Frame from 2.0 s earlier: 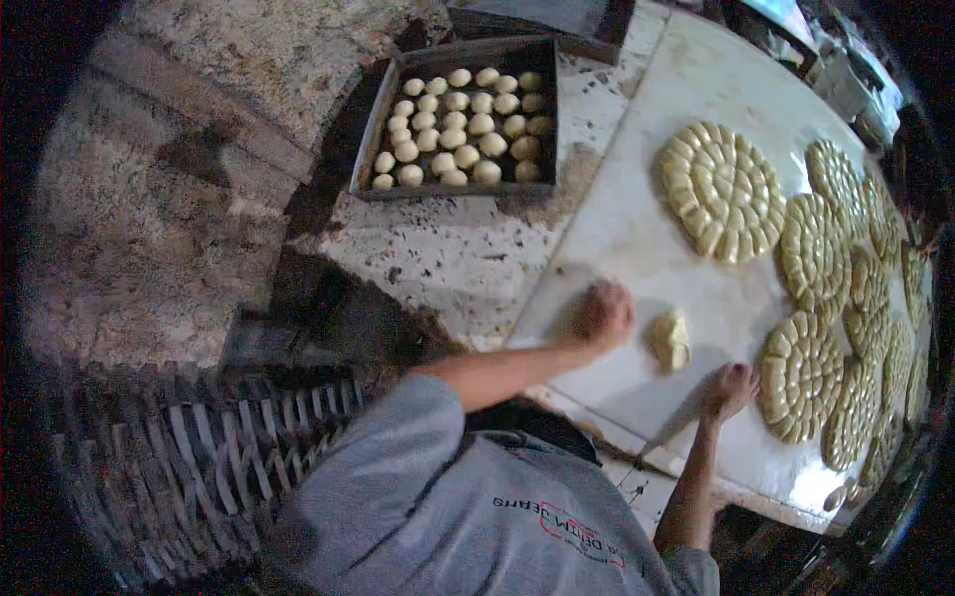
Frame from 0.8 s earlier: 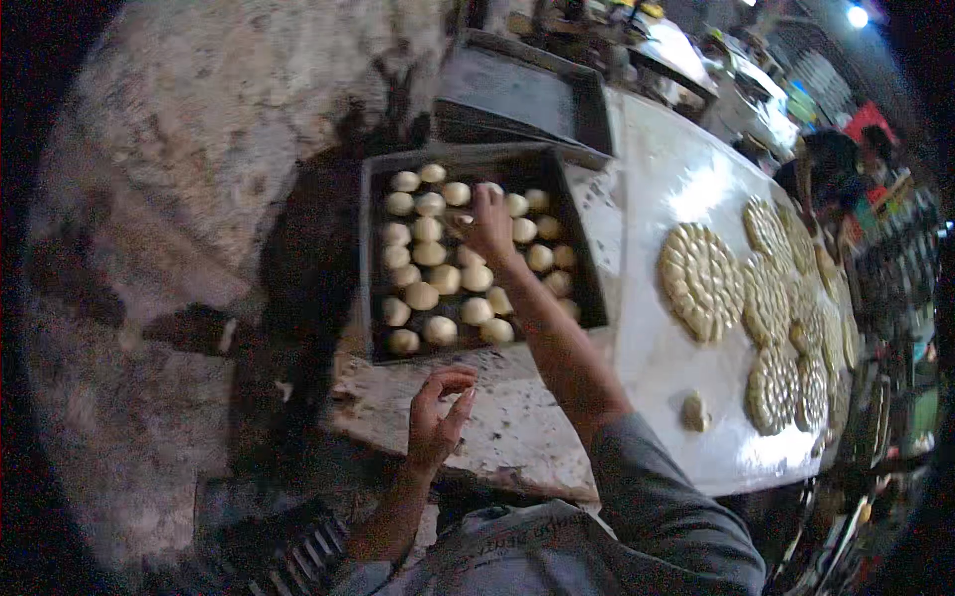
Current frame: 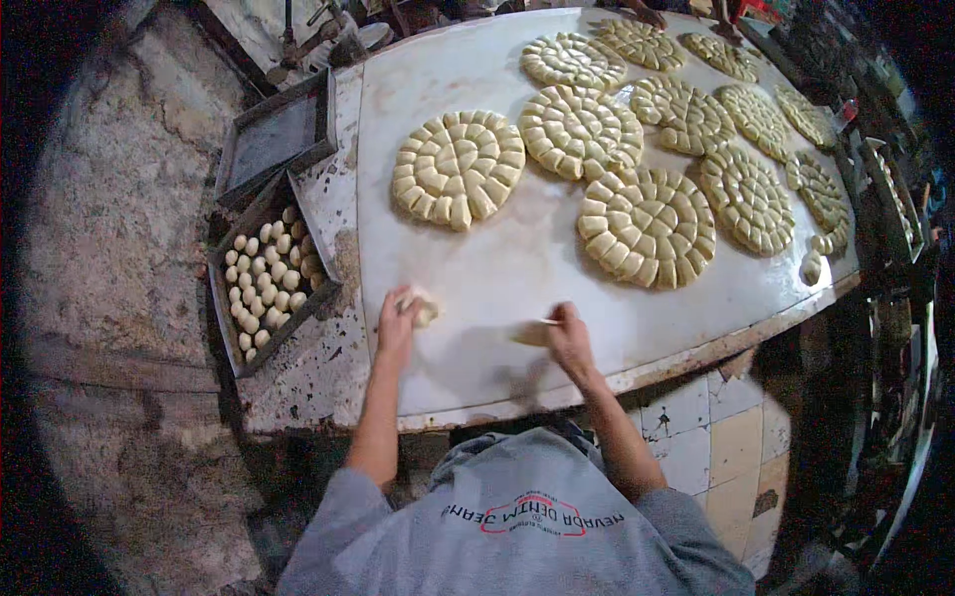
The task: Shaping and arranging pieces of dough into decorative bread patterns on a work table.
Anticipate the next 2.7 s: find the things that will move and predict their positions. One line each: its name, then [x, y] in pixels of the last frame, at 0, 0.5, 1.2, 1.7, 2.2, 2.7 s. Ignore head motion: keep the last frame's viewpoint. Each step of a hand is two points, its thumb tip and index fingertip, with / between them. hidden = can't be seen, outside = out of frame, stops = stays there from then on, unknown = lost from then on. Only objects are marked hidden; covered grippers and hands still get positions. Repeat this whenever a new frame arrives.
dough piece: [421, 311] [471, 324] [414, 305] [347, 297] [257, 216] [257, 216]
dough piece: [533, 334] [530, 318] [590, 275] [580, 312] [310, 273] [288, 215]
left hand: [422, 300]/[414, 290] [490, 320]/[485, 318] [423, 294]/[417, 294] [350, 307]/[359, 294] [250, 242]/[238, 233] [237, 398]/[244, 383]
right hand: [550, 324]/[555, 316] [519, 319]/[523, 311] [575, 278]/[584, 269] [591, 303]/[596, 293] [342, 274]/[355, 237] [301, 224]/[308, 214]

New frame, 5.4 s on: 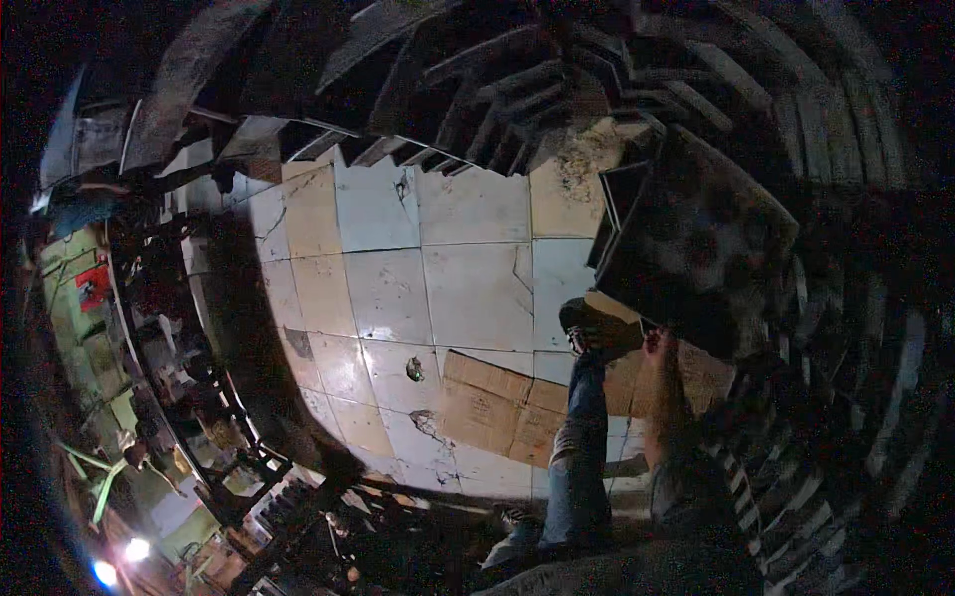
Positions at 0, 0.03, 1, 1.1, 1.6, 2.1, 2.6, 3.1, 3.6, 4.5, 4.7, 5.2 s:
metal baking tray with dark round marks: [698, 241] [700, 243] [449, 492] [435, 553] outside outside outside outside stops
left hand: [433, 557]/[438, 552] [436, 562]/[440, 557] [610, 534]/[610, 528] [607, 544]/[607, 539] [618, 592]/[614, 588] outside outside outside outside outside outside outside
right hand: [665, 324]/[659, 327] [665, 324]/[660, 327] [444, 471]/[452, 463] [439, 516]/[448, 509] outside outside outside outside outside outside outside outside

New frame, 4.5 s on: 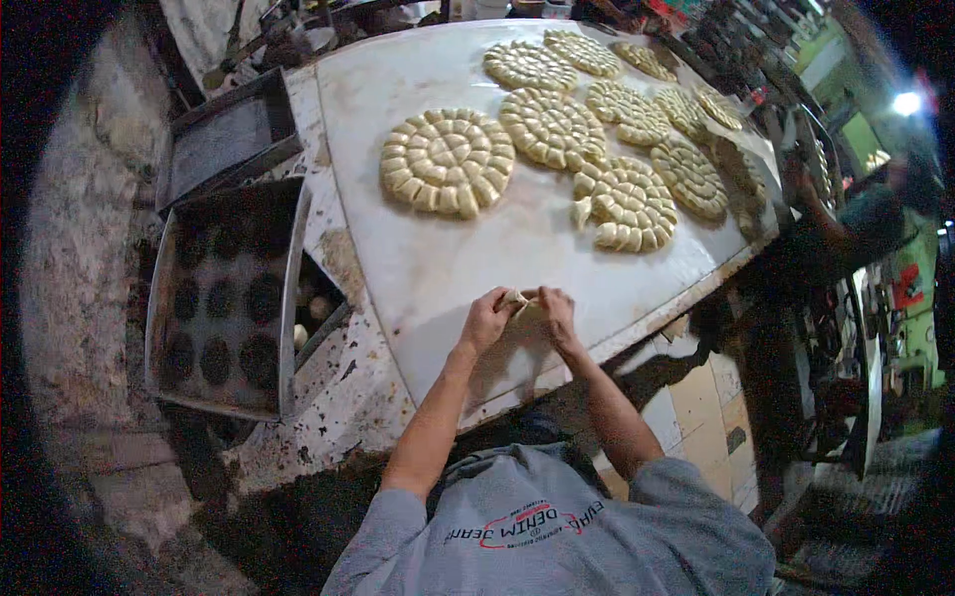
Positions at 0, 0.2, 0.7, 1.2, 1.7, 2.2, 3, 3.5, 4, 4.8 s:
dough ball: [512, 301] [472, 293] [454, 288] [432, 296] [461, 310] [302, 362] [267, 373] stops
dough ball: hidden [528, 315] [574, 259] [562, 259] [574, 256] [414, 334] [273, 320] stops
dough ball: hidden hidden hidden hidden hidden hidden hidden [530, 226] [429, 331] [484, 339]
dough ball: hidden hidden hidden hidden hidden hidden hidden hidden [491, 334] [556, 309]
left hand: [521, 305]/[517, 305] [470, 280]/[473, 286] [475, 278]/[465, 276] [442, 286]/[441, 290] [474, 302]/[467, 298] [320, 374]/[306, 360] [553, 256]/[543, 260] [535, 204]/[522, 202] [407, 328]/[419, 320] [496, 331]/[493, 331]
right hand: [541, 295]/[531, 291] [527, 314]/[527, 313] [560, 260]/[569, 248] [553, 260]/[554, 246] [560, 253]/[565, 241] [411, 324]/[406, 313] [618, 282]/[618, 282] [561, 271]/[566, 268] [490, 340]/[488, 328] [545, 307]/[544, 296]

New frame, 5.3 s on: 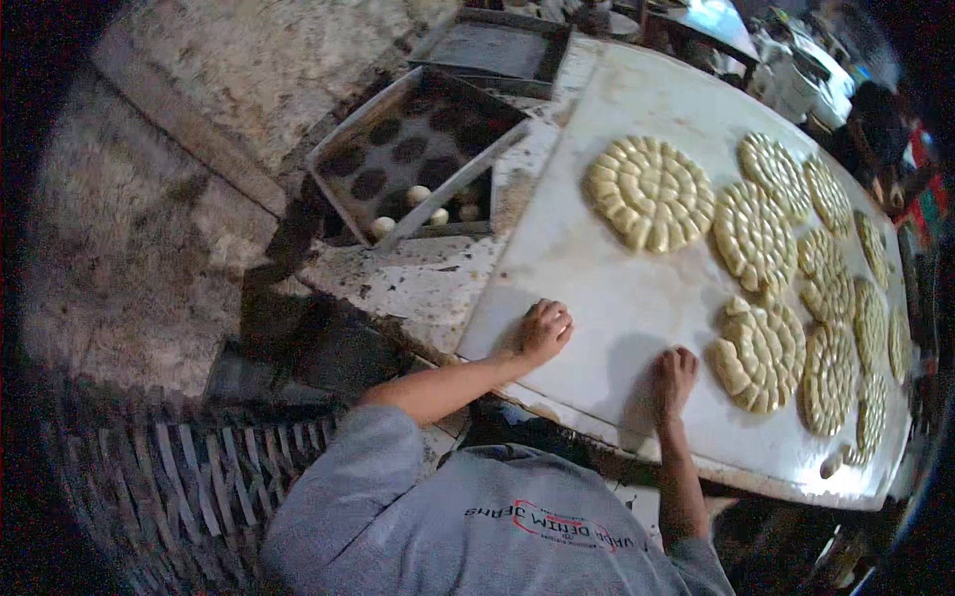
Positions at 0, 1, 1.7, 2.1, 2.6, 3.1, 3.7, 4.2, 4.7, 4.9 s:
dough ball: [552, 325] [371, 206] stops
dough ball: [671, 372] [450, 157] [437, 178] stops
dough ball: hidden hidden hidden [698, 333] [646, 369] [520, 331] [525, 301] [521, 311] [523, 297] [565, 339]
dough ball: hidden hidden hidden hidden hidden [702, 373] [644, 380] [664, 370] [676, 359] [667, 356]
left hand: [567, 318]/[561, 315] [361, 267]/[391, 255] [666, 352]/[665, 338] [711, 345]/[697, 328] [657, 363]/[655, 369] [530, 328]/[526, 333] [551, 297]/[544, 285] [541, 310]/[535, 304] [549, 300]/[543, 300] [575, 341]/[578, 325]
right hand: [664, 358]/[668, 345] [458, 158]/[471, 137] [685, 383]/[690, 381] [673, 386]/[677, 384] [676, 369]/[673, 369] [688, 376]/[701, 361] [647, 375]/[661, 361] [657, 363]/[662, 351] [672, 355]/[676, 350] [658, 343]/[668, 343]

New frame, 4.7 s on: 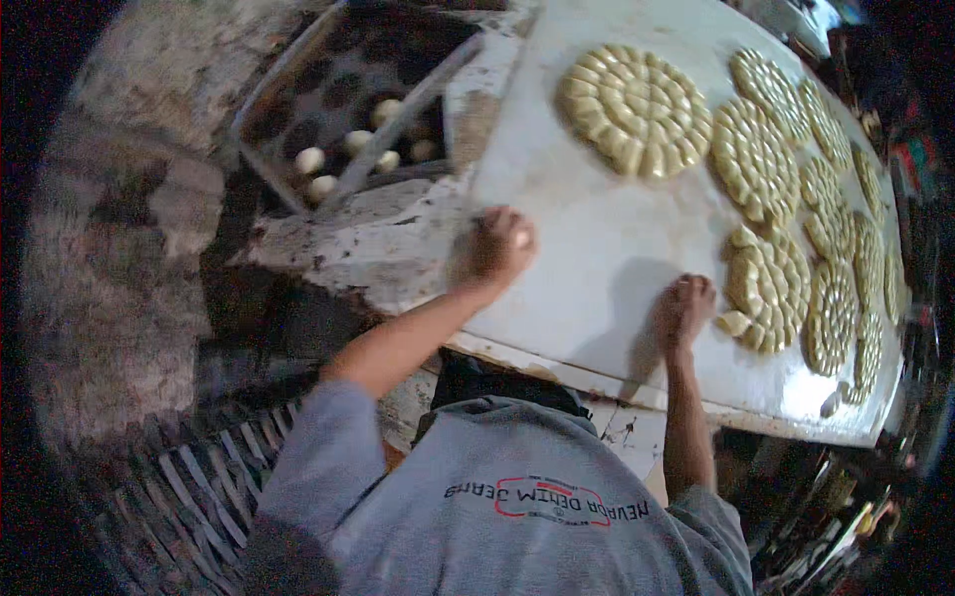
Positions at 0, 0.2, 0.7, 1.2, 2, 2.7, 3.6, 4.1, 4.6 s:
dough ball: [515, 238] [564, 282] [351, 139] stops
dough ball: [686, 302] [677, 298] [432, 113] [382, 107] stops
dough ball: hidden hidden hidden hidden [665, 328] [556, 289] [590, 277] [591, 238] [351, 107]
dough ball: hidden hidden hidden hidden [744, 329] [661, 332] [637, 285] [696, 306] [615, 257]
left hand: [544, 240]/[538, 241] [577, 285]/[579, 265] [360, 131]/[356, 118] [534, 345]/[540, 336] [677, 331]/[671, 314] [572, 297]/[562, 273] [623, 277]/[618, 275] [603, 239]/[598, 228] [352, 110]/[347, 98]
right hand: [683, 298]/[687, 293] [667, 284]/[677, 283] [427, 119]/[437, 96] [607, 233]/[612, 231] [741, 334]/[756, 341] [662, 326]/[684, 332] [650, 292]/[657, 289] [689, 294]/[697, 292] [605, 266]/[628, 235]

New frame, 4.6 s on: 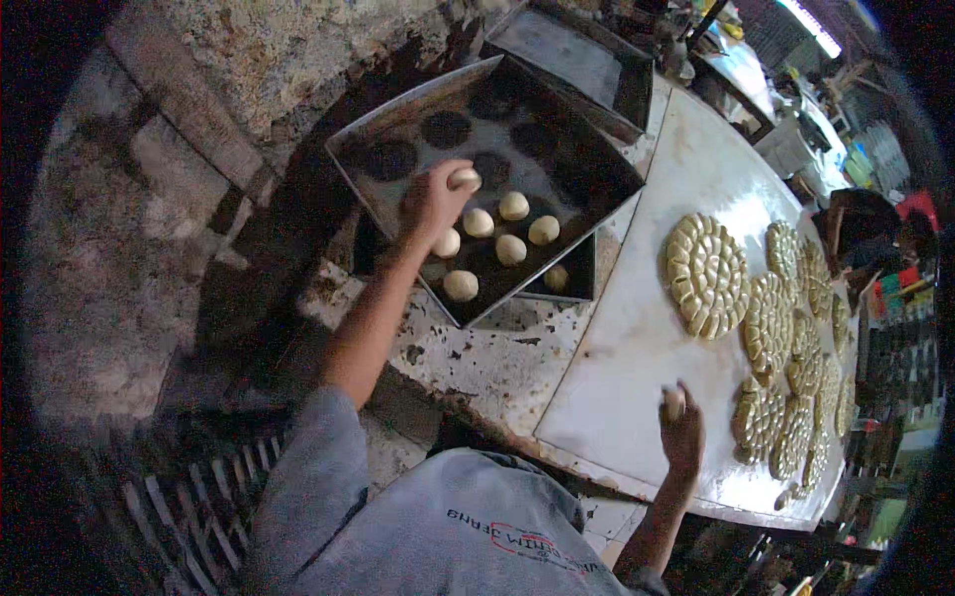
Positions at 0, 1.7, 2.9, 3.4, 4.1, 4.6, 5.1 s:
dough ball: [464, 179] [461, 202] stops
dough ball: [675, 402] [566, 205] stops
dough ball: hidden [687, 425] [604, 378] [599, 386] [416, 225] [425, 217] [425, 217]
dough ball: hidden hidden [693, 437] [703, 439] [620, 362] [498, 192] [498, 192]
left hand: [488, 195]/[481, 176] [685, 422]/[681, 408] [614, 378]/[609, 372] [609, 381]/[608, 381] [443, 216]/[440, 192] [570, 423]/[571, 415] [627, 408]/[614, 412]
right hand: [665, 407]/[685, 386] [689, 428]/[692, 423] [692, 430]/[701, 420] [697, 432]/[702, 429] [633, 365]/[625, 347] [588, 272]/[603, 260] [749, 466]/[746, 470]

